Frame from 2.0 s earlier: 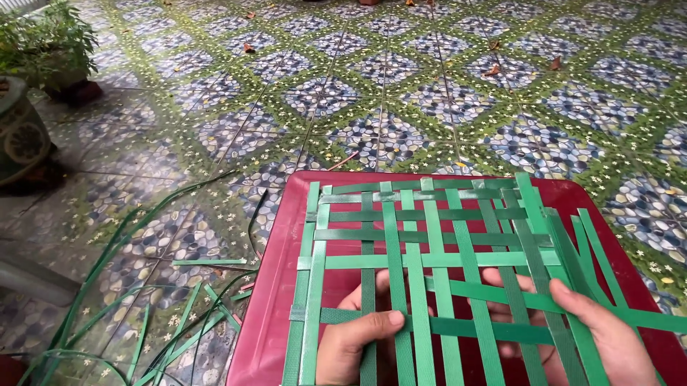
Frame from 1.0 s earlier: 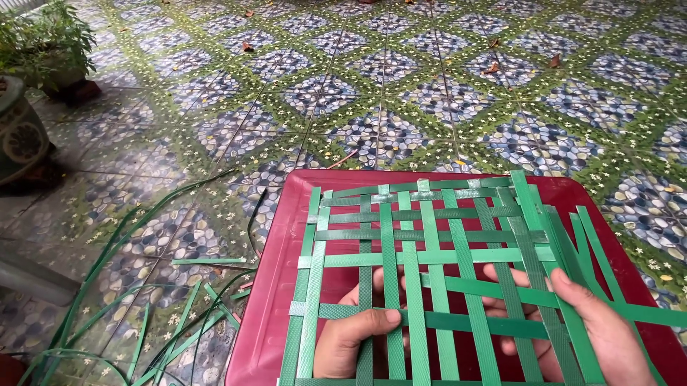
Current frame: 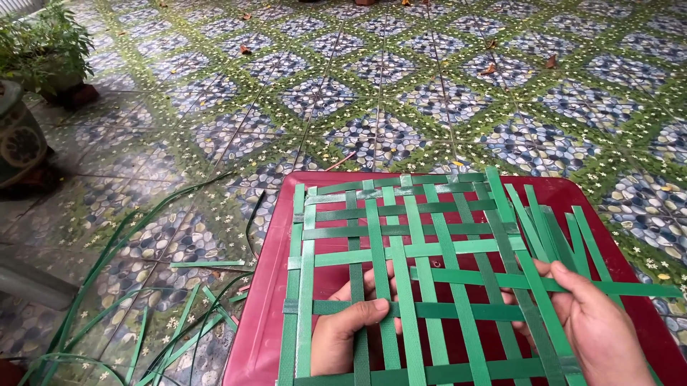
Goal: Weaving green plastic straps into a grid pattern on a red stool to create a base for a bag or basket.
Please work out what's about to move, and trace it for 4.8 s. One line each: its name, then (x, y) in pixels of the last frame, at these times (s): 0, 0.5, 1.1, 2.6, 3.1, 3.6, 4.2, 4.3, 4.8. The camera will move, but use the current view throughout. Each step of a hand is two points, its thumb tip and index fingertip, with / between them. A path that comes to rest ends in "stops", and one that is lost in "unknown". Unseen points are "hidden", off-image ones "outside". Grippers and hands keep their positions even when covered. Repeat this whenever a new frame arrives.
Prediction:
woven green strap grid: (419, 281) (414, 282) (394, 282) (416, 301) (420, 311) (417, 310) (417, 300) stops
long green plastic strap: (545, 284) (533, 282) (521, 290) (541, 299) (542, 311) stops
left hand: (385, 304)/(393, 267) (367, 298)/(385, 273) (355, 288)/(401, 265) (383, 298)/(356, 292) (393, 308)/(382, 282) (392, 309)/(387, 283) stops
right hand: (559, 264)/(531, 259) (534, 265)/(498, 260) (507, 274)/(476, 265) (525, 290)/(480, 274) (533, 304)/(475, 287) (522, 306)/(462, 290) (497, 293)/(441, 269) (516, 315)/(447, 289) (509, 317)/(454, 279)

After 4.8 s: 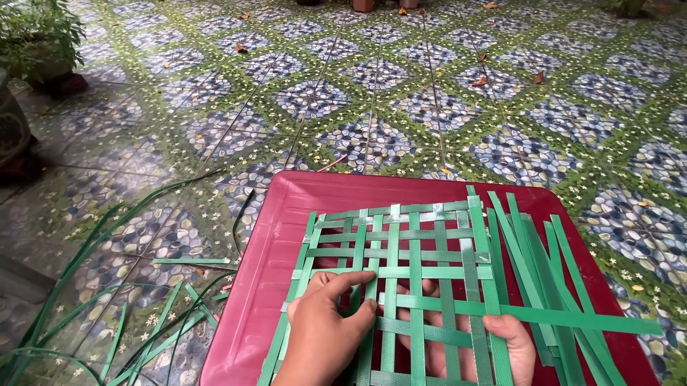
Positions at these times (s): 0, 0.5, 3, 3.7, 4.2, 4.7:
left hand: (373, 304)/(375, 279) (373, 305)/(370, 279) (396, 319)/(383, 273) (398, 316)/(385, 274) (383, 307)/(383, 276) (383, 309)/(382, 276)
right hand: (484, 313)/(435, 278) (474, 293)/(427, 272) unknown

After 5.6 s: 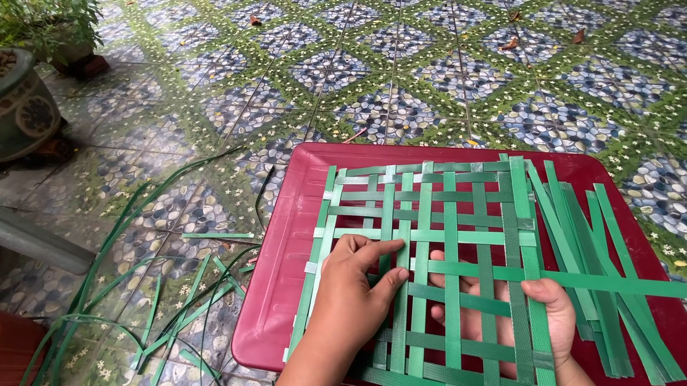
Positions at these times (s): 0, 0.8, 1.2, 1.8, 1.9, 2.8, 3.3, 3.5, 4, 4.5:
long green plastic strap: (550, 278) hidden hidden (552, 276) (555, 276) (568, 279) (565, 278) (565, 277) (540, 264) (519, 250)
left hand: (404, 272)/(400, 242) (409, 268)/(396, 237) (402, 269)/(398, 250) (395, 265)/(392, 245) (388, 260)/(383, 236) (371, 256)/(406, 243) (360, 248)/(405, 244) (368, 251)/(430, 255) (389, 298)/(417, 279) (392, 294)/(409, 272)

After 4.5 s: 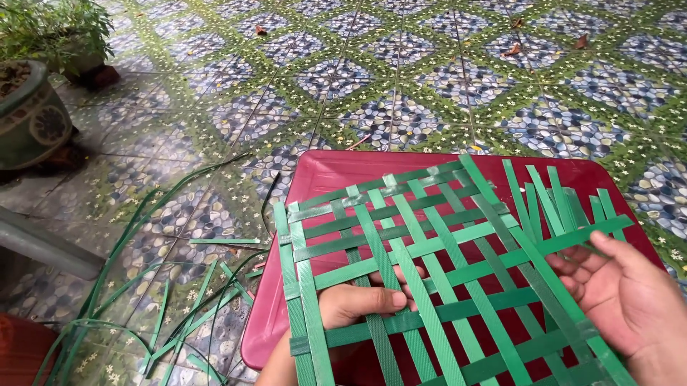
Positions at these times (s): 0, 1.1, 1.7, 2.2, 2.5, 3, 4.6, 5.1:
woven green strap grid: (429, 281) (420, 283) (419, 283) (418, 285) (424, 288) (430, 287) (432, 250) (405, 253)
long green plastic strap: (526, 254) (518, 264) (520, 265) (507, 271) (533, 281) (551, 294) (561, 291) (513, 298)
left hand: (403, 297)/(418, 275) (398, 296)/(420, 278) (402, 285)/(421, 281) (403, 291)/(420, 285) (409, 299)/(430, 294) (413, 308)/(428, 294) unknown
right hand: (594, 235)/(584, 233) (577, 243)/(577, 233) (578, 244)/(582, 237) (563, 250)/(556, 242) (520, 277)/(480, 278) (559, 310)/(467, 289) (532, 300)/(471, 256) unknown

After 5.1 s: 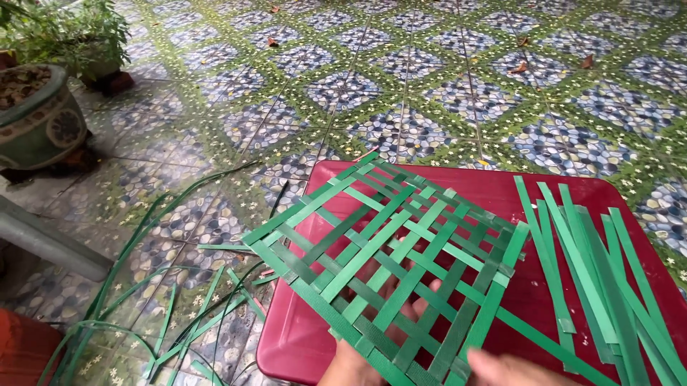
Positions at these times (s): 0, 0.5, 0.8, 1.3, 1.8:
woven green strap grid: (425, 267) (399, 269) (404, 269) (413, 267) (449, 286)
long green plastic strap: (534, 315) (493, 319) (503, 318) (429, 350) (458, 363)

